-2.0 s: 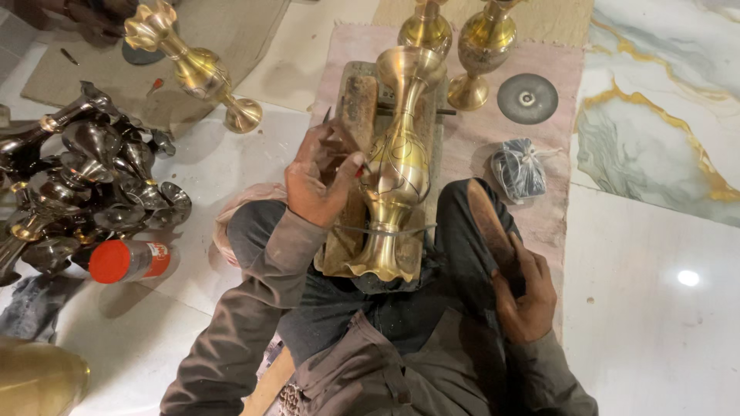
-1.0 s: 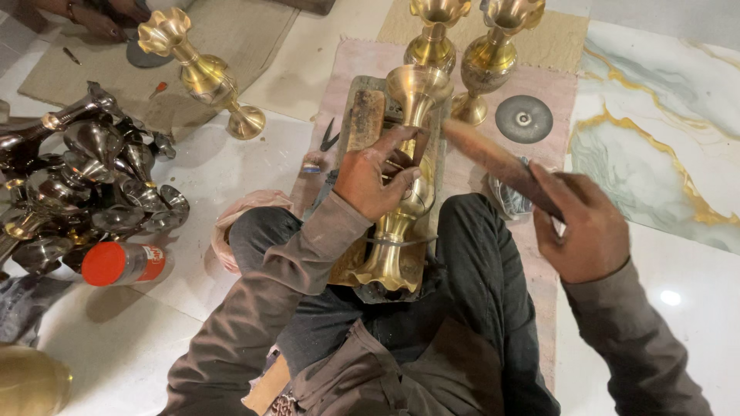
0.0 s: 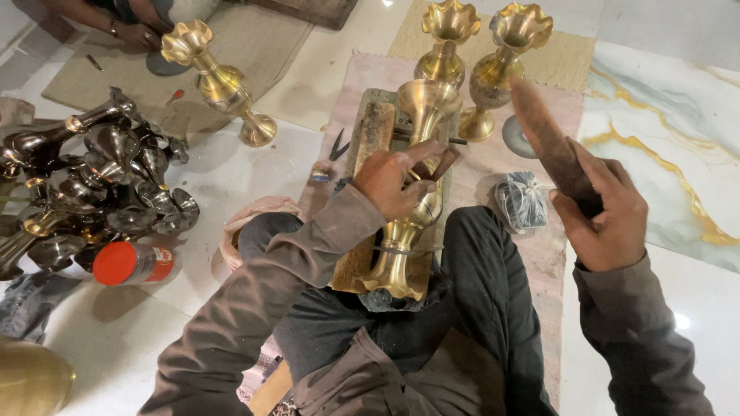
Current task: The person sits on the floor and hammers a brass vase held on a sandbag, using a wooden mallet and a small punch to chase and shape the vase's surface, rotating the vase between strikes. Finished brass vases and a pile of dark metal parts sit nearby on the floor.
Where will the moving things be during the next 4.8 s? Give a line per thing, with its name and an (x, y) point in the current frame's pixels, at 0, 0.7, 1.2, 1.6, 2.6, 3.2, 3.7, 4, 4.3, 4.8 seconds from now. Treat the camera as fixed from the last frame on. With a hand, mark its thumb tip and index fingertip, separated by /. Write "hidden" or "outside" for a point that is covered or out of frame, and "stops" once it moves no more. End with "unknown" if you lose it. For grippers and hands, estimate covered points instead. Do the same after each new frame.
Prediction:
wooden mallet stick: (556, 150) (532, 170) (508, 179) (549, 187) (522, 226) (536, 248) (529, 272) (543, 275) (498, 258) (509, 272)
small metal punch: (438, 170) (443, 174) (447, 180) (450, 186) (455, 196) (455, 206) (455, 216) (455, 218) (450, 221) (445, 224)
left hand: (435, 189)/(445, 145) (433, 191)/(448, 151) (436, 193)/(456, 157) (434, 197)/(464, 159) (436, 203)/(476, 180) (434, 211)/(478, 192) (432, 216)/(472, 206) (430, 218)/(473, 210) (428, 220)/(463, 216) (418, 214)/(454, 223)
right hand: (556, 200)/(574, 143) (552, 208)/(555, 157) (537, 223)/(532, 178) (531, 230)/(564, 189) (522, 263)/(535, 225) (519, 279)/(550, 245) (506, 283)/(543, 261) (503, 284)/(530, 265) (490, 292)/(509, 261) (498, 297)/(520, 269)

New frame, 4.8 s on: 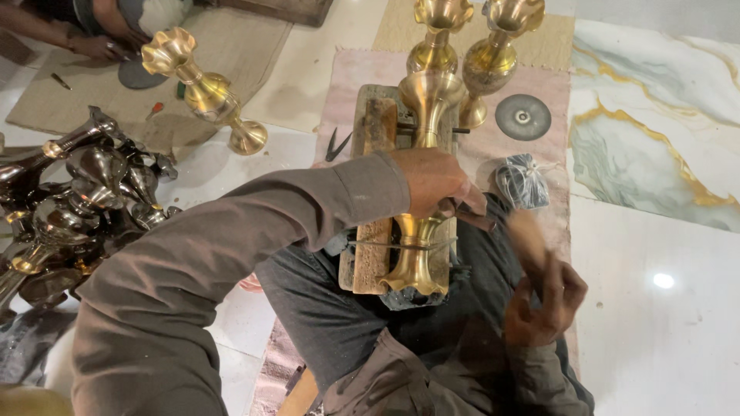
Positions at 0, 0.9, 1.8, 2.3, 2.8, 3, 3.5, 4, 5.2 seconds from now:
wooden mallet stick: (534, 257) (530, 192) (555, 212) (518, 214) (524, 225) (515, 227) (525, 225) (529, 241) (543, 270)
small metal punch: (469, 216) (447, 187) (454, 193) (454, 199) (450, 211) (442, 211) (445, 213) (439, 218) (434, 222)
left hand: (441, 209)/(478, 214) (439, 197)/(459, 162) (436, 200)/(466, 170) (443, 202)/(476, 179) (432, 212)/(469, 199) (432, 214)/(463, 203) (418, 211)/(466, 201) (414, 215)/(457, 207) (399, 212)/(450, 209)
right hand: (525, 283)/(547, 252) (565, 233)/(559, 193) (545, 234)/(568, 195) (537, 257)/(547, 223) (546, 246)/(549, 224) (540, 249)/(539, 225) (545, 256)/(552, 228) (547, 255)/(558, 229) (534, 256)/(566, 247)

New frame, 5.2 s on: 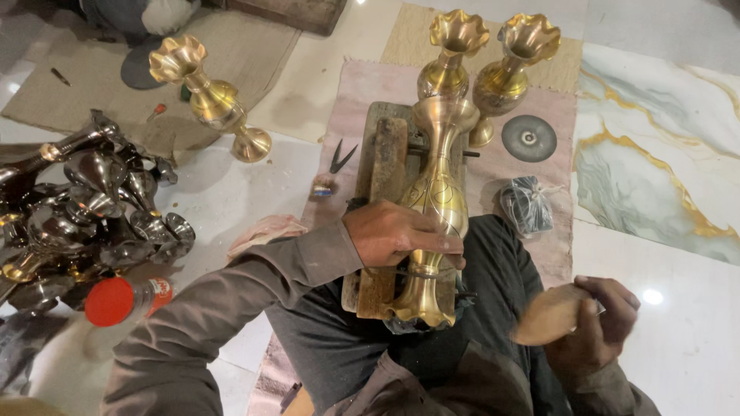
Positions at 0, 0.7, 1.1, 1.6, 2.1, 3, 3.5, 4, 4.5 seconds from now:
wooden mallet stick: (557, 314) (569, 270) (575, 276) (583, 285) (590, 293) (509, 255) (511, 243) (527, 225) (521, 179)
small metal punch: (446, 255) (332, 196) (333, 222) (337, 225) (345, 218) (432, 200) (433, 210) (460, 205) (450, 206)
left hand: (409, 241)/(464, 244) (339, 188)/(332, 168) (337, 220)/(326, 203) (339, 223)/(328, 209) (346, 212)/(337, 209) (448, 213)/(445, 173) (446, 222)/(443, 186) (462, 219)/(475, 179) (449, 218)/(456, 184)
right hand: (548, 297)/(583, 293) (560, 300)/(584, 273) (560, 384)/(574, 406) (548, 391)/(563, 413) (563, 316)/(587, 324) (518, 304)/(535, 257) (528, 288)/(540, 243) (566, 257)/(555, 217) (591, 216)/(567, 173)

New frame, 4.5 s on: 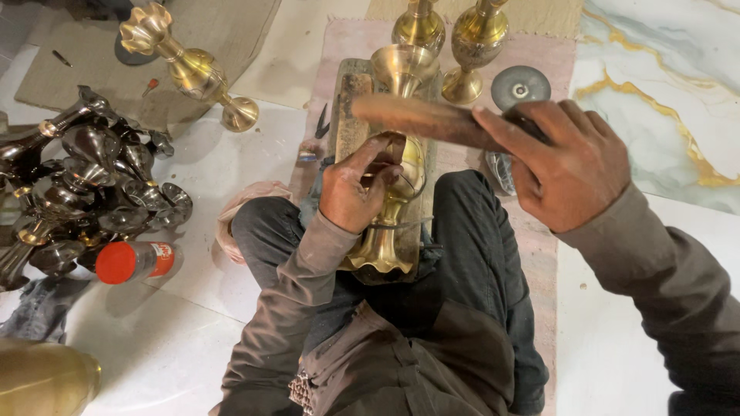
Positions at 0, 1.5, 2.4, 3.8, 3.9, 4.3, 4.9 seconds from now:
wooden mallet stick: (445, 122) (430, 148) (416, 154) (428, 178) (426, 176) (427, 182) (437, 199)
small metal punch: (391, 156) (385, 175) (378, 185) (381, 202) (381, 201) (380, 208) hidden
left hand: (392, 169)/(393, 133) (389, 185)/(385, 156) (392, 183)/(388, 170) (393, 193)/(391, 175) (392, 192)/(391, 174) (395, 198)/(393, 181) (398, 205)/(399, 186)
right hand: (518, 157)/(483, 112) (509, 170)/(468, 136) (510, 178)/(469, 152) (510, 197)/(467, 171) (508, 197)/(467, 166) (507, 199)/(468, 176) (513, 214)/(478, 191)

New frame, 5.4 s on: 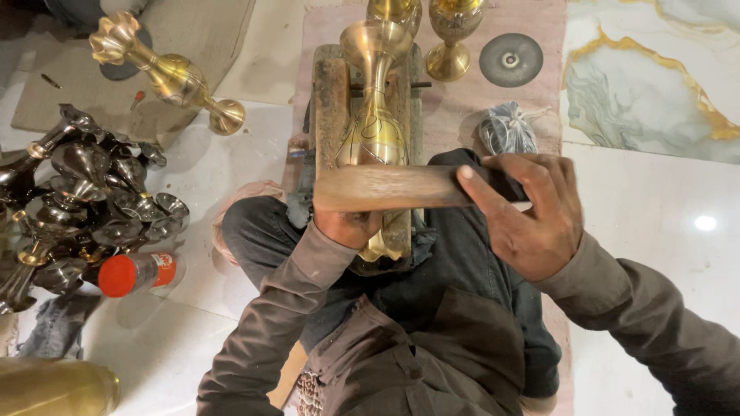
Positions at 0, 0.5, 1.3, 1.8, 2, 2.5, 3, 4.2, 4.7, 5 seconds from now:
wooden mallet stick: (419, 187) (434, 192) (440, 191) (439, 189) (435, 192) (432, 189) (443, 206) (455, 207) (461, 205) (468, 201)
left hand: (381, 196)/(383, 184) (384, 199)/(388, 176) (380, 200)/(384, 174) (377, 197)/(384, 171) (377, 195)/(382, 170) (382, 198)/(383, 173) (385, 206)/(390, 175) (395, 203)/(394, 177) (387, 203)/(393, 180) (381, 191)/(379, 174)
right hand: (496, 192)/(455, 170) (515, 197)/(477, 178) (519, 195)/(478, 177) (519, 199)/(479, 173) (516, 199)/(476, 178) (490, 196)/(464, 182) (511, 198)/(473, 186) (523, 207)/(489, 197) (529, 217)/(488, 203) (544, 222)/(507, 196)

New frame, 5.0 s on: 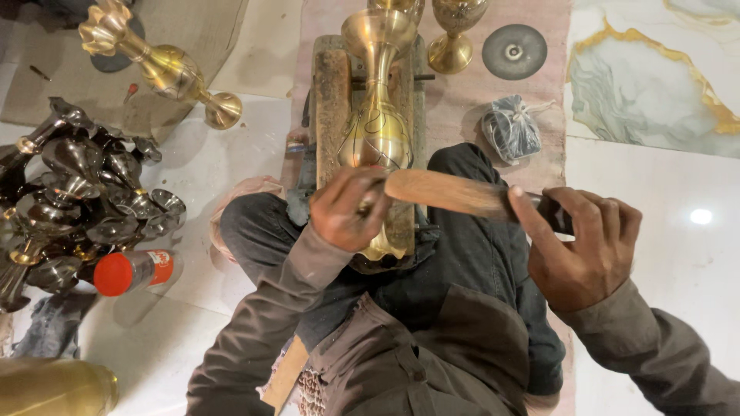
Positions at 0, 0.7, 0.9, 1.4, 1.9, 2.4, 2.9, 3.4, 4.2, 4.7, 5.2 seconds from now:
wooden mallet stick: (476, 199) (458, 178) (460, 177) (468, 160) (496, 133) (545, 130) (522, 179) (516, 210) (504, 225) (485, 215) (509, 214)
small metal punch: (368, 202) (378, 135) (385, 133) (387, 135) (397, 137) (407, 140) (415, 146) (425, 158) (427, 176) stops
left hand: (386, 188)/(384, 170) (385, 152)/(391, 112) (385, 153)/(396, 109) (384, 153)/(391, 109) (382, 151)/(404, 117) (392, 152)/(416, 119) (395, 155)/(428, 132) (398, 164)/(435, 139) (388, 169)/(439, 167) (393, 164)/(435, 168) (399, 170)/(442, 166)
right hand: (555, 220)/(518, 193) (502, 225)/(487, 179) (506, 221)/(490, 176) (524, 203)/(497, 156) (524, 188)/(521, 125) (524, 201)/(556, 149) (516, 222)/(535, 171) (508, 234)/(531, 196) (496, 251)/(517, 221) (478, 257)/(497, 215) (487, 246)/(510, 219)

